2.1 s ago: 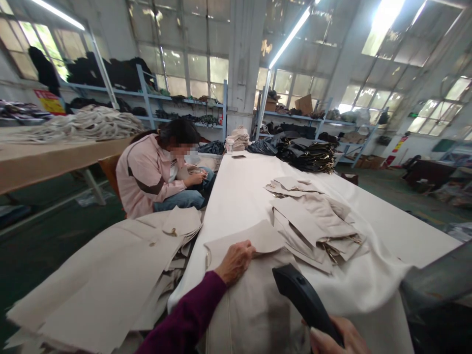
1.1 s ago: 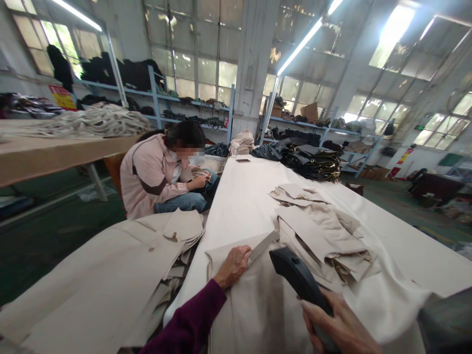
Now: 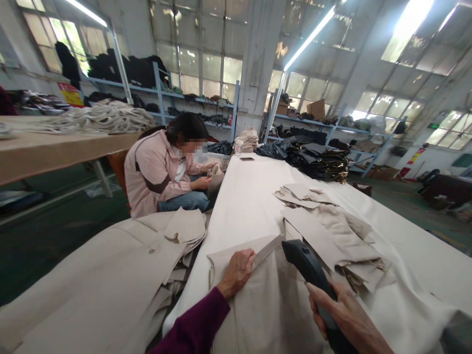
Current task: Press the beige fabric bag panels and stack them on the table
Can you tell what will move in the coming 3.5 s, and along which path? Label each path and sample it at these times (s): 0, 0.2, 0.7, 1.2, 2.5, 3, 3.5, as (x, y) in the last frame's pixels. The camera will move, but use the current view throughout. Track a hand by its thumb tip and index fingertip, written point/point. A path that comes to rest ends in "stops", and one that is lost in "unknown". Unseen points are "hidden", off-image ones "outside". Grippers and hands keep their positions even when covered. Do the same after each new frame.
black handheld electric tool: (311, 272) (302, 277) (339, 297) (313, 316) hidden (339, 319) (314, 299)
beige fabric bag panel: (260, 295) (259, 296) (264, 303) (260, 305) (250, 319) (251, 319) (248, 313)
left hand: (255, 254)/(255, 267) (256, 255)/(255, 268) (275, 300)/(280, 284) (271, 294)/(270, 293) (255, 322)/(264, 305) stops
right hand: (304, 281)/(313, 303) (295, 286)/(304, 304) (332, 307)/(344, 335) (303, 320)/(312, 344) unknown

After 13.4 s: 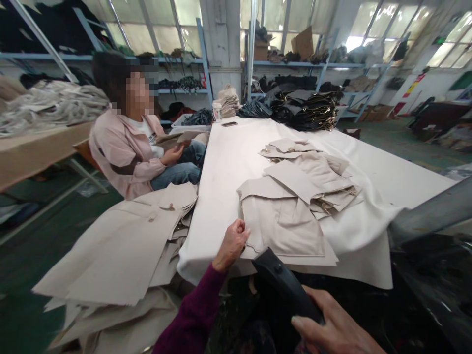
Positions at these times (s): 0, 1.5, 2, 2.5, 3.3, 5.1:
black handheld electric tool: (286, 290) hidden hidden hidden (300, 223) (314, 237)
beige fabric bag panel: (280, 221) (284, 221) (286, 224) (278, 233) (276, 231) (276, 243)
left hand: (250, 229)/(245, 232) (253, 231)/(248, 232) (260, 226)/(265, 222) (258, 233)/(265, 217) (243, 207)/(245, 206) (241, 219)/(242, 221)

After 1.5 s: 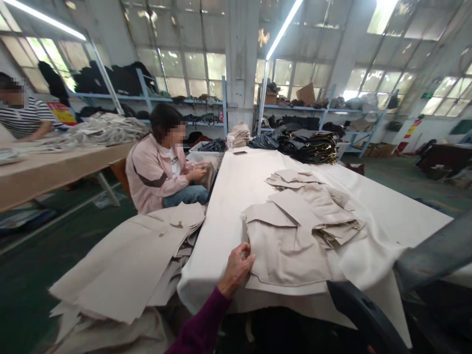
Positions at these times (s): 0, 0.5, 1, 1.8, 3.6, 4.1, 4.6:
black handheld electric tool: hidden hidden hidden (298, 248) (311, 264) (317, 285) (367, 323)
beige fabric bag panel: (285, 248) (286, 250) (278, 259) (277, 258) (276, 269) (285, 278) (296, 295)
left hand: (254, 255)/(250, 255) (262, 250)/(266, 246) (260, 257)/(267, 241) (247, 230)/(248, 230) (244, 241)/(245, 244) (260, 244)/(253, 247) (266, 255)/(265, 249)

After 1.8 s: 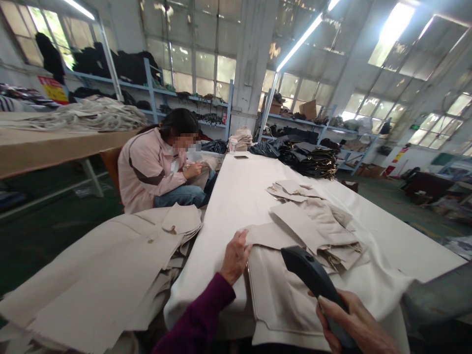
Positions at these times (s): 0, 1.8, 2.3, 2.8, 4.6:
black handheld electric tool: (316, 279) (330, 300) (338, 327) outside (371, 339)
beige fabric bag panel: (284, 283) (284, 298) (293, 309) (313, 338) (257, 282)
left hand: (251, 246)/(253, 246) (249, 260)/(249, 264) (266, 265)/(258, 268) (280, 284)/(275, 275) (227, 228)/(221, 221)
right hand: (314, 293)/(321, 319) (327, 312)/(333, 344) outside outside (368, 347)/outside

